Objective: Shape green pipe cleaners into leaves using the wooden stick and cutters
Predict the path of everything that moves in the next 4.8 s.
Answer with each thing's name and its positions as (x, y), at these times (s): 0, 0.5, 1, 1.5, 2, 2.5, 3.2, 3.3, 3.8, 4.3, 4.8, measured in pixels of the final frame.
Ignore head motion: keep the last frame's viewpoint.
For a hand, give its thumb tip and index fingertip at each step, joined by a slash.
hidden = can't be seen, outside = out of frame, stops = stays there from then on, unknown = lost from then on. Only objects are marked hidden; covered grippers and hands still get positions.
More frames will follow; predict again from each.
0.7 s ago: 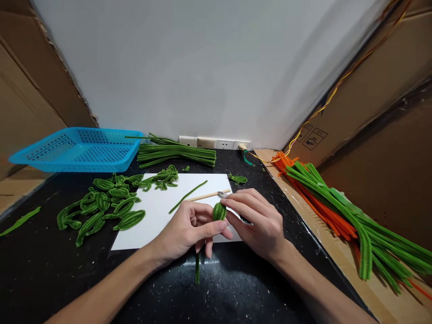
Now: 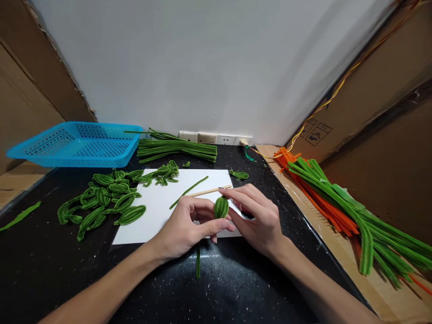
green pipe cleaner leaf: (221, 207) (224, 197) (214, 191) (211, 193) (207, 200) (207, 203) (206, 202) (206, 203) (203, 201) (204, 207) (208, 208)
left hand: (238, 227)/(233, 225) (225, 208)/(222, 208) (210, 194)/(207, 188) (206, 198)/(204, 196) (220, 203)/(217, 206) (221, 205)/(214, 221) (220, 200)/(213, 222) (221, 201)/(215, 223) (220, 199)/(210, 229) (224, 205)/(219, 212) (227, 212)/(218, 211)
right hand: (227, 203)/(219, 194) (233, 195)/(227, 193) (223, 201)/(223, 205) (224, 203)/(221, 204) (220, 206)/(219, 213) (218, 203)/(219, 217) (220, 202)/(222, 215) (220, 202)/(223, 215) (216, 203)/(219, 229) (219, 204)/(219, 227) (217, 207)/(232, 231)

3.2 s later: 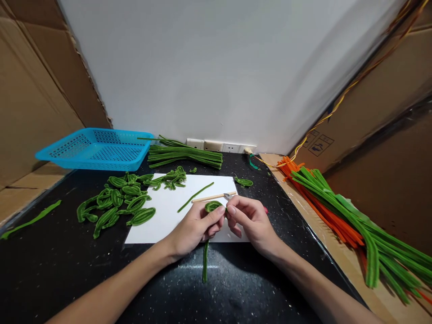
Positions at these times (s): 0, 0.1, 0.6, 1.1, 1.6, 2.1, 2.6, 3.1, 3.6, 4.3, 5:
green pipe cleaner leaf: (214, 206) (214, 207) (211, 205) (212, 210) (216, 212) (214, 207) (215, 205) (216, 211) (214, 204) (220, 203) (227, 203)
left hand: (228, 205)/(221, 225) (228, 206)/(222, 227) (228, 203)/(218, 233) (232, 209)/(226, 217) (234, 216)/(225, 216) (231, 207)/(223, 210) (230, 203)/(223, 208) (225, 209)/(220, 214) (225, 201)/(221, 204) (229, 206)/(227, 199) (233, 204)/(226, 200)
right hand: (228, 206)/(229, 219) (228, 207)/(230, 220) (224, 207)/(226, 233) (227, 208)/(226, 231) (225, 211)/(238, 235) (226, 207)/(230, 226) (226, 203)/(226, 219) (222, 206)/(226, 222) (233, 206)/(225, 203) (231, 207)/(229, 212) (235, 203)/(230, 199)

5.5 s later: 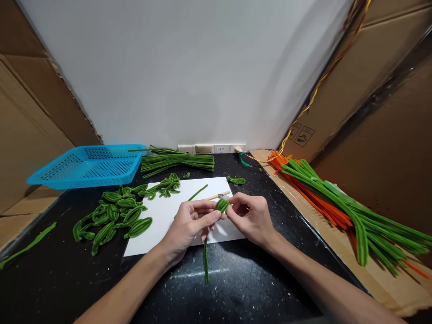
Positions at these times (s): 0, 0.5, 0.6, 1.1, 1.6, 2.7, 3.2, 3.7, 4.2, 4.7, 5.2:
green pipe cleaner leaf: (222, 205) (217, 199) (215, 199) (191, 177) (140, 178) hidden hidden hidden hidden hidden hidden
short green pipe cleaner: (205, 259) (205, 259) (205, 259) (205, 259) (205, 259) (202, 230) (211, 210) (214, 210) (213, 212) (206, 208) (207, 205)
left hand: (227, 214)/(224, 209) (215, 202)/(212, 194) (211, 200)/(208, 192) (191, 184)/(190, 180) (142, 177)/(142, 167) (193, 199)/(196, 202) (213, 216)/(209, 220) (213, 217)/(209, 223) (210, 218)/(207, 224) (215, 205)/(211, 212) (217, 205)/(212, 211)
right hand: (226, 205)/(228, 212) (223, 204)/(229, 217) (219, 208)/(229, 221) (227, 205)/(226, 201) (226, 214)/(218, 213) (213, 223)/(212, 229) (219, 208)/(214, 208) (219, 208)/(217, 210) (220, 210)/(218, 217) (220, 210)/(224, 224) (221, 209)/(216, 215)

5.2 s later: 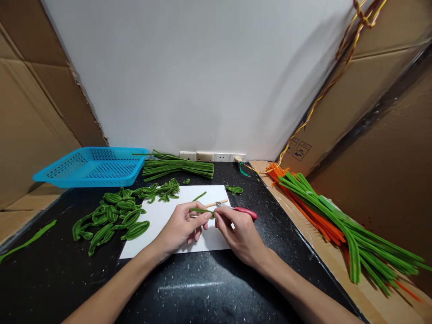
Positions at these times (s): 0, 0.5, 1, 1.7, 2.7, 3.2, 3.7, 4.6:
short green pipe cleaner: (204, 212) (201, 223) (199, 219) (200, 218) (206, 211) (206, 210) (208, 212) (213, 216)
left hand: (214, 213)/(208, 218) (211, 218)/(211, 224) (215, 215)/(212, 223) (213, 214)/(209, 219) (217, 211)/(208, 219) (216, 211)/(209, 211) (213, 213)/(214, 211) (212, 223)/(220, 221)
right hand: (217, 216)/(212, 222) (218, 217)/(211, 220) (214, 216)/(216, 230) (220, 209)/(215, 219) (210, 228)/(212, 237) (214, 225)/(206, 227) (211, 223)/(211, 221) (213, 215)/(216, 221)

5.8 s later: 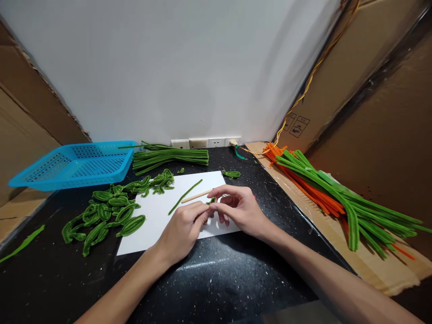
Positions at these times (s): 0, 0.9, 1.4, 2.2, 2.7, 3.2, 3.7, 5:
left hand: (212, 210)/(216, 223) (206, 208)/(211, 219) (205, 207)/(208, 220) (207, 207)/(205, 218) (211, 205)/(205, 217) (209, 205)/(204, 214) (208, 203)/(203, 214) (209, 199)/(209, 205)
right hand: (209, 206)/(208, 199) (208, 208)/(212, 205) (214, 197)/(216, 201) (215, 201)/(206, 195) (216, 202)/(208, 205) (216, 204)/(207, 208) (216, 204)/(208, 207) (216, 203)/(209, 203)

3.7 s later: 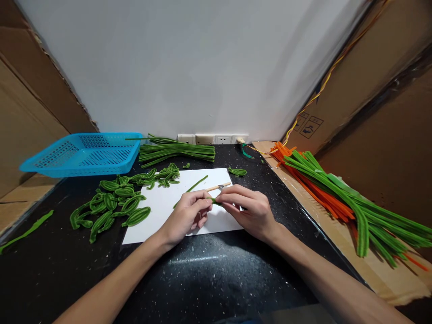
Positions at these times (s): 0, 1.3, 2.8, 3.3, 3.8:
short green pipe cleaner: (213, 201) (211, 196) (220, 210) (213, 194) (211, 199)
left hand: (215, 199)/(209, 210) (216, 195)/(216, 201) (207, 210)/(221, 209) (216, 198)/(216, 200) (217, 200)/(217, 204)
right hand: (224, 200)/(215, 203) (223, 199)/(216, 199) (220, 211)/(223, 216) (221, 193)/(220, 193) (225, 199)/(217, 202)

